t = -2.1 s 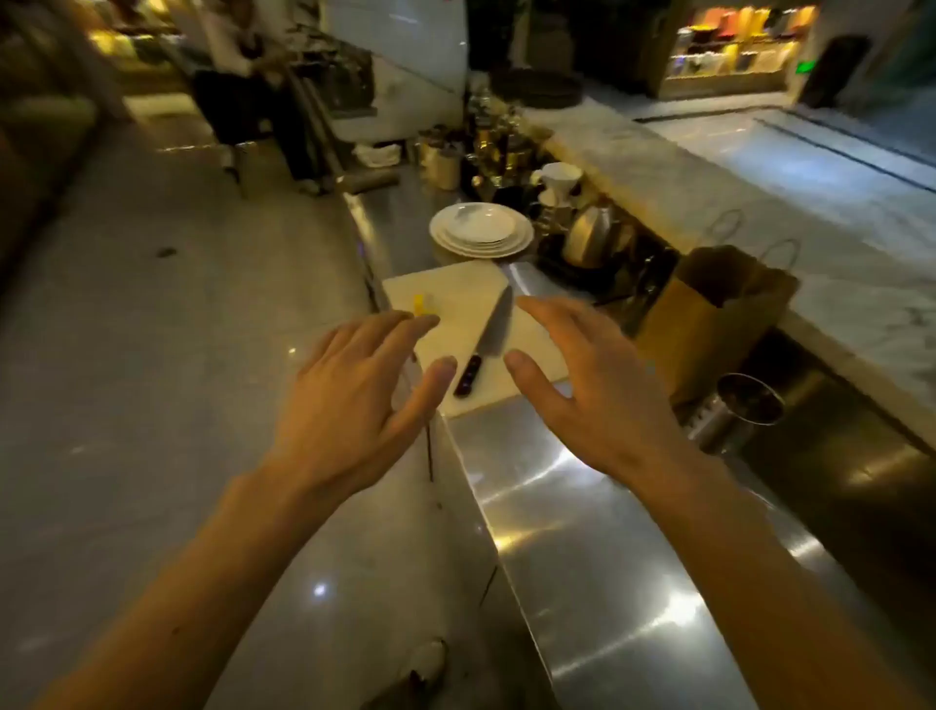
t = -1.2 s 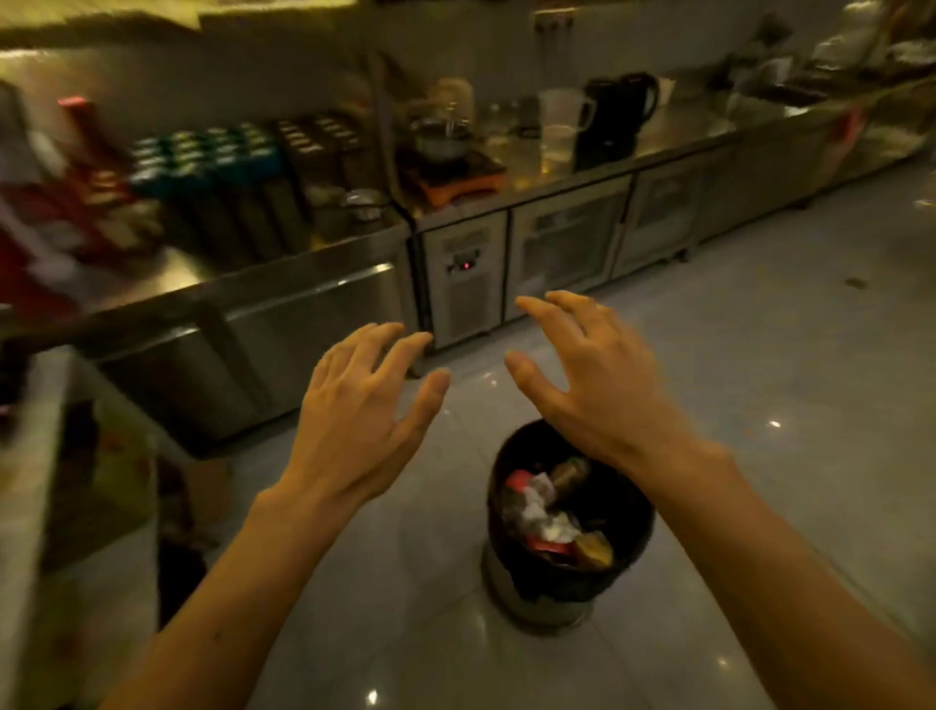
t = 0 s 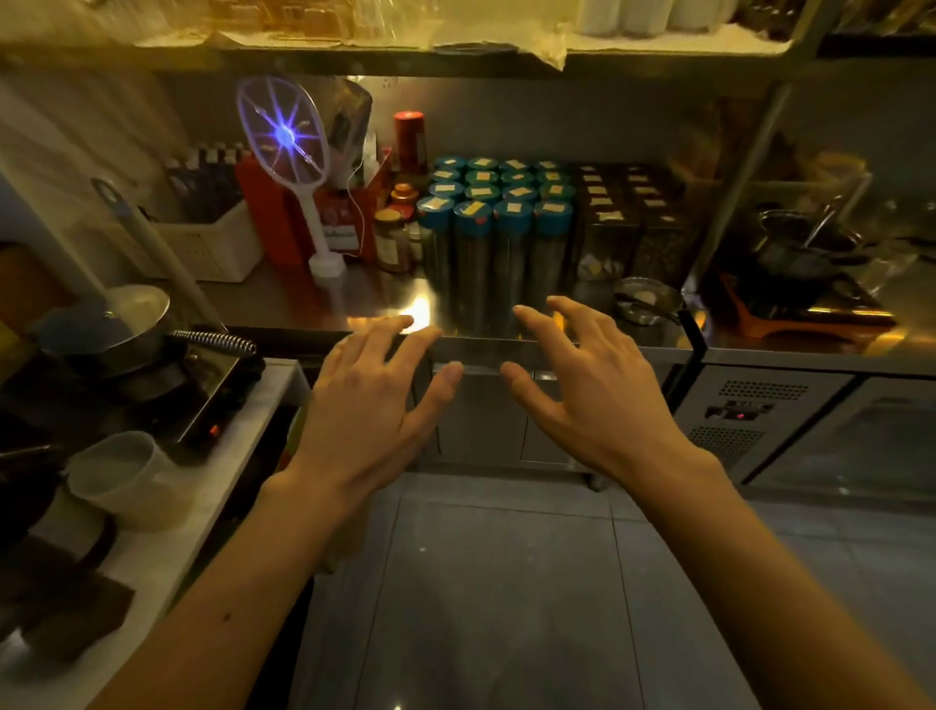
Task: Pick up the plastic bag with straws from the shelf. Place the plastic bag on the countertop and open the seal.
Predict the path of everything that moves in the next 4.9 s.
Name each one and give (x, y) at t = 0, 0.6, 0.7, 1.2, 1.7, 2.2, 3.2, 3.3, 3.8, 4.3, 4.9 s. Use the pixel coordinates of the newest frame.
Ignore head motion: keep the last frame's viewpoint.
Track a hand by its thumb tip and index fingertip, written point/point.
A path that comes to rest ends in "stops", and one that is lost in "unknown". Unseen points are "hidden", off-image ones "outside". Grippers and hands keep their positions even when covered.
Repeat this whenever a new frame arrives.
clear plastic zip bag: (490, 38) (490, 38) (490, 38) (490, 38) (483, 34) (484, 14) (553, 44) (598, 75) outside hidden hidden
bunch of black straws: hidden (459, 35) (459, 35) (459, 35) (487, 42) (484, 24) (537, 88) (581, 111) outside hidden hidden
left hand: (449, 355)/(433, 321) (385, 135)/(386, 127) (381, 117)/(383, 111) (455, 80)/(443, 40) (485, 57)/(487, 18) (463, 28)/(475, 7) (525, 112)/(535, 95) (563, 136)/(579, 125) outside unknown
right hand: (508, 360)/(522, 300) (451, 142)/(469, 85) (452, 116)/(471, 58) (488, 69)/(505, 12) (523, 58)/(519, 36) (521, 12)/(518, 2) (574, 107)/(588, 97) (613, 129)/(631, 120) outside unknown

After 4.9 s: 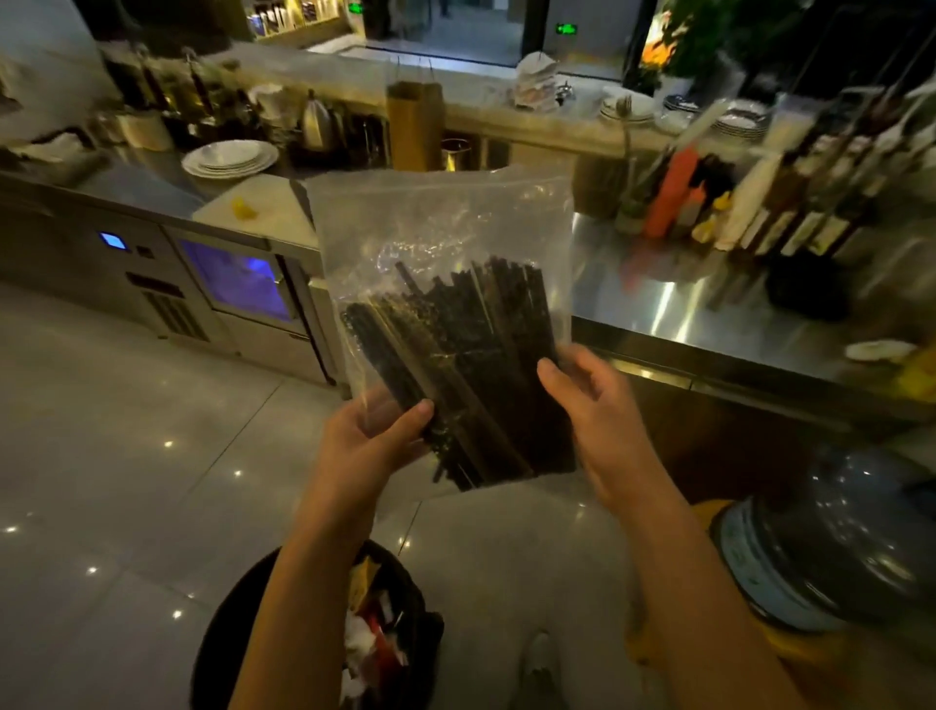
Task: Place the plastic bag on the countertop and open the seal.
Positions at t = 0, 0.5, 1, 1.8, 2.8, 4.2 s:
clear plastic zip bag: (456, 325) (627, 223) (561, 180) (509, 130) (527, 119) (512, 138)
bunch of black straws: (468, 373) (627, 258) (564, 206) (507, 154) (523, 135) (510, 152)
left hand: (421, 410)/(430, 390) (584, 278)/(594, 262) (531, 223)/(534, 214) (480, 148)/(479, 147) (502, 104)/(507, 107) (509, 122)/(500, 132)
right hand: (541, 362)/(526, 351) (668, 259)/(656, 257) (600, 210)/(596, 203) (543, 150)/(542, 141) (558, 133)/(559, 134) (545, 141)/(541, 141)

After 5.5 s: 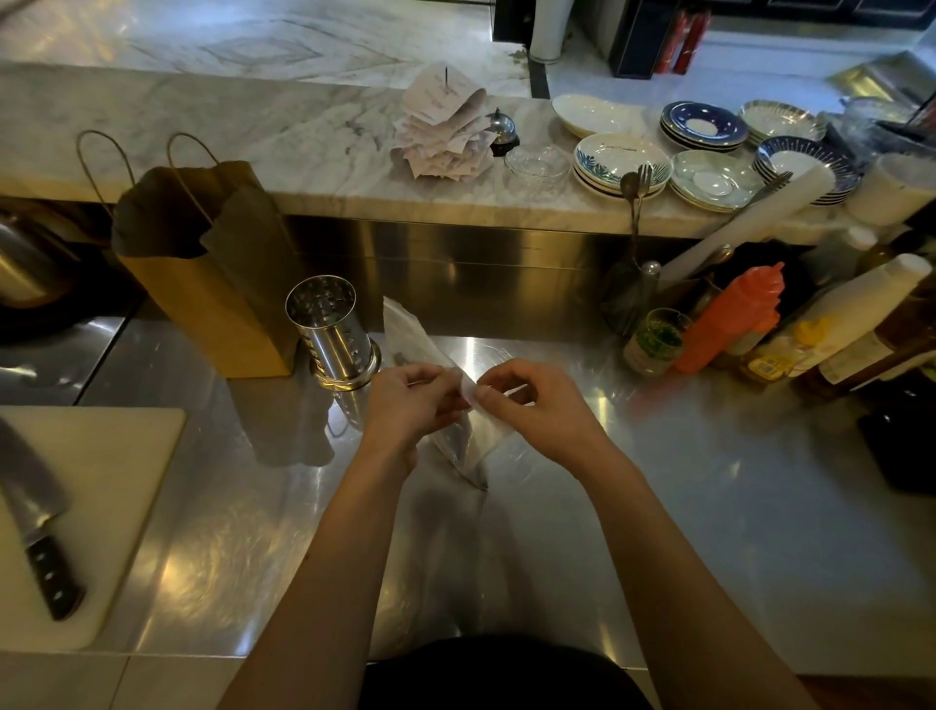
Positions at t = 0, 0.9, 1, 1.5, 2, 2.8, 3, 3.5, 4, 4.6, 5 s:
clear plastic zip bag: (453, 392) (457, 406) (459, 406) (463, 405) (471, 406) (470, 397) (465, 397) (481, 377) (479, 407) (490, 417) (457, 417)
bunch of black straws: (462, 444) (464, 454) (463, 456) (467, 464) (477, 475) (471, 457) (463, 457) (472, 377) (475, 419) (475, 444) (443, 440)
left hand: (457, 372)/(459, 374) (465, 378)/(469, 383) (465, 377)/(469, 382) (466, 382)/(475, 392) (461, 372)/(477, 383) (456, 361)/(475, 370) (455, 366)/(464, 380) (418, 378)/(424, 398) (440, 388)/(396, 355) (403, 368)/(418, 358) (369, 366)/(380, 369)
right hand: (473, 386)/(477, 385) (494, 384)/(479, 397) (496, 381)/(482, 392) (486, 392)/(480, 394) (484, 388)/(466, 394) (495, 372)/(483, 380) (493, 373)/(482, 379) (559, 356)/(552, 357) (527, 379)/(505, 376) (541, 347)/(533, 346) (520, 459)/(514, 424)

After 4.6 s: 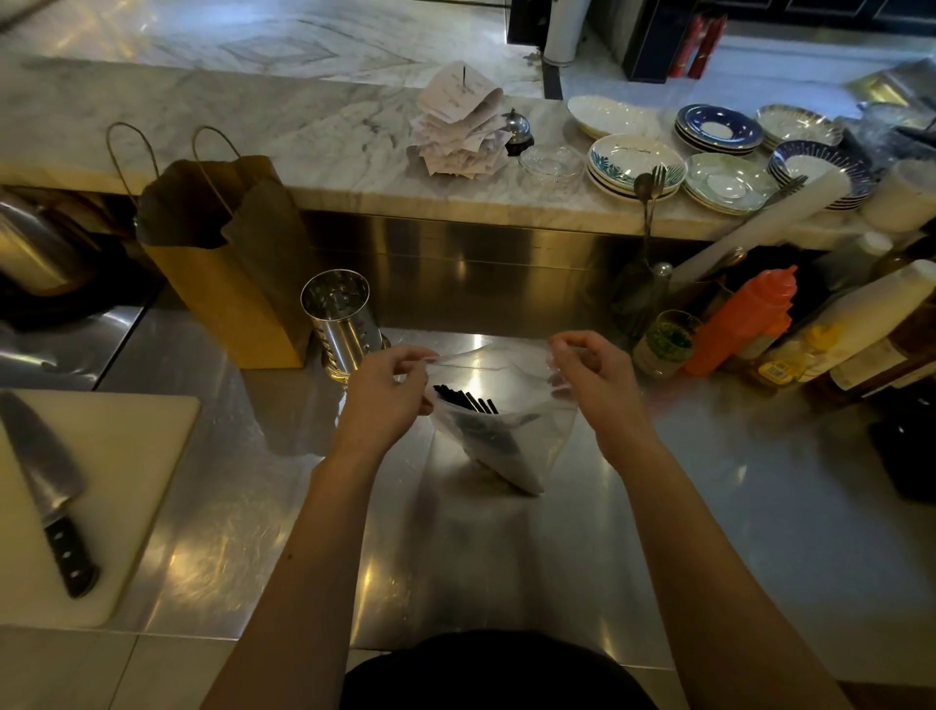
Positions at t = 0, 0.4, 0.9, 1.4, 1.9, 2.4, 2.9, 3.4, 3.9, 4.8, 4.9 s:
clear plastic zip bag: (500, 410) (468, 410) (461, 383) (466, 348) (455, 354) (424, 335) (431, 343) (479, 373) (480, 366) (460, 342) (466, 341)
bunch of black straws: (486, 436) (453, 432) (473, 423) (475, 418) (468, 412) (433, 388) (432, 413) (473, 424) (458, 425) (432, 380) (436, 379)
left hand: (416, 360)/(431, 350) (382, 357)/(393, 360) (370, 339)/(373, 337) (452, 385)/(465, 382) (434, 375)/(458, 366) (398, 367)/(446, 353) (418, 366)/(437, 361) (426, 368)/(462, 368) (458, 379)/(466, 379) (374, 327)/(295, 309) (376, 334)/(297, 301)
right hand: (552, 342)/(545, 341) (529, 453)/(523, 419) (526, 386)/(523, 391) (499, 295)/(495, 312) (488, 329)/(488, 344) (485, 359)/(471, 365) (490, 377)/(479, 359) (483, 350)/(472, 365) (497, 343)/(480, 349) (487, 333)/(466, 317) (490, 332)/(468, 316)

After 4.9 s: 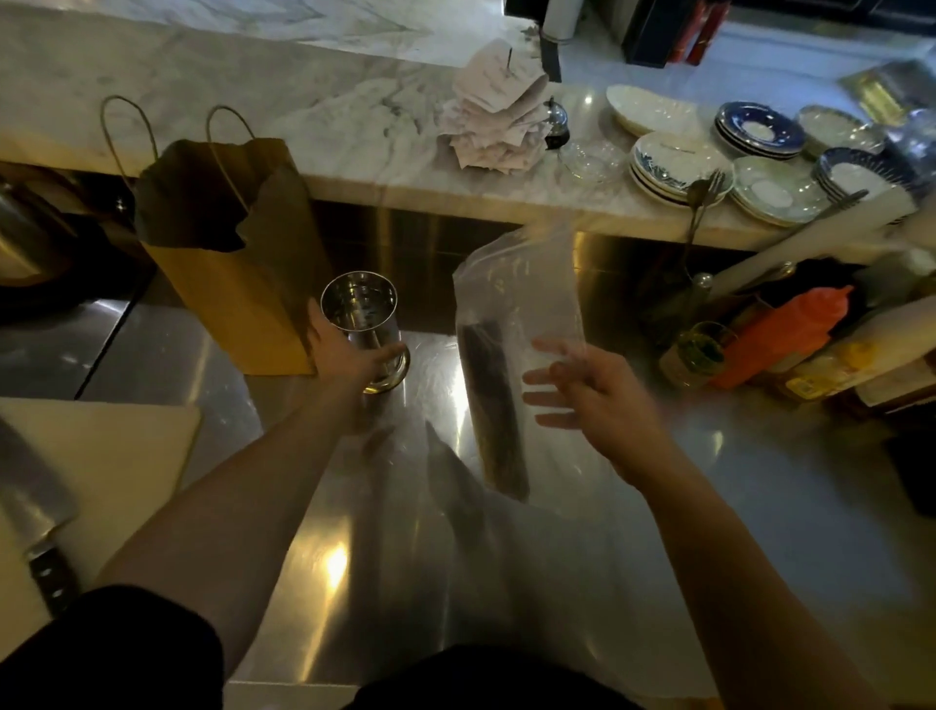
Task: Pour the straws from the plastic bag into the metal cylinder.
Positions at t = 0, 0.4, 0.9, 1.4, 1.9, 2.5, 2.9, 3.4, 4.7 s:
clear plastic zip bag: (526, 369) (558, 370) (642, 423) (701, 489) (699, 518) (699, 529) (704, 504) (705, 464) (762, 435)
bunch of black straws: (493, 410) (521, 405) (600, 461) (658, 537) (667, 593) (678, 592) (699, 571) (703, 522) (790, 503)
perforated metal cylinder: (366, 325) (388, 337) (486, 449) (495, 466) stops
left hand: (403, 344)/(314, 305) (416, 352)/(355, 312) (509, 483)/(468, 413) (527, 495)/(453, 426) (607, 553)/(587, 509) (651, 543)/(631, 499) (637, 500)/(629, 478) (634, 477)/(636, 460) (656, 479)/(649, 456)
right hand: (555, 361)/(530, 341) (587, 366)/(565, 346) (673, 426)/(650, 401) (741, 497)/(706, 474) (762, 517)/(719, 501) (725, 523)/(703, 457) (878, 588)/(838, 502) (760, 585)/(755, 524) (885, 541)/(855, 495)

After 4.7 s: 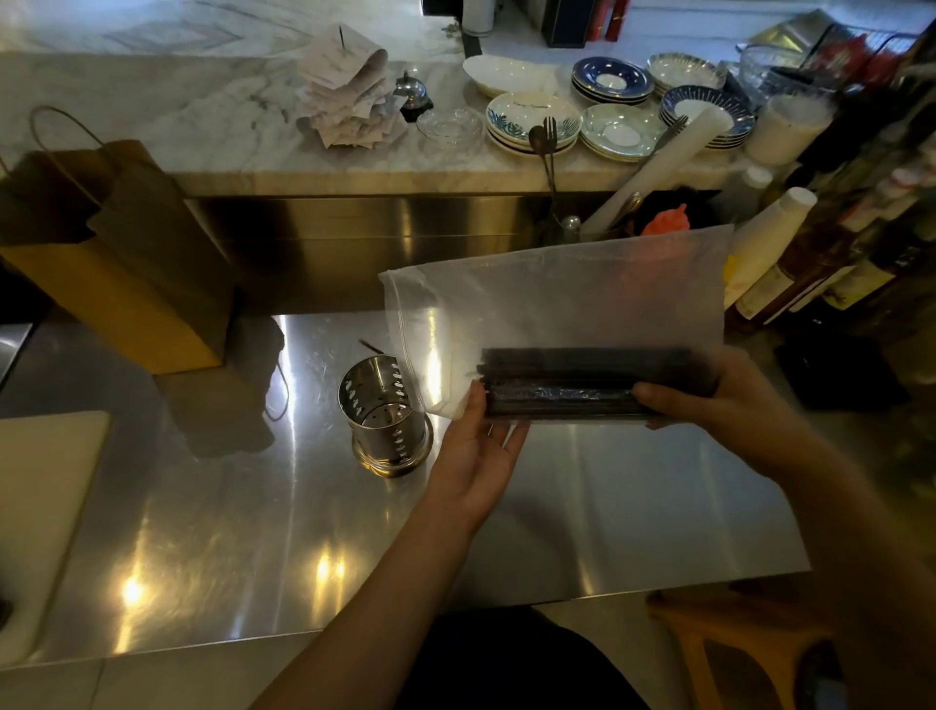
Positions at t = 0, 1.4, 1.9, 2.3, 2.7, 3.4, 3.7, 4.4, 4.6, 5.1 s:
clear plastic zip bag: (563, 329) (503, 313) (488, 303) (472, 299) (478, 294) (460, 289) (453, 295) (451, 270) (446, 266) (408, 280)
bunch of black straws: (592, 384) (553, 358) (535, 350) (513, 350) (518, 353) (492, 358) (486, 364) (476, 349) (473, 350) (447, 349)
left hand: (485, 386)/(500, 375) (467, 387)/(484, 374) (448, 385)/(466, 369) (440, 385)/(457, 369) (443, 384)/(463, 369) (428, 382)/(452, 363) (427, 377)/(447, 365) (424, 365)/(452, 351) (423, 366)/(452, 354) (414, 371)/(440, 358)
right hand: (647, 392)/(629, 361) (601, 353)/(586, 329) (587, 335)/(564, 309) (564, 330)/(543, 306) (573, 328)/(551, 303) (542, 320)/(532, 298) (540, 320)/(528, 301) (530, 299)/(525, 288) (521, 296)/(516, 282) (461, 282)/(453, 264)

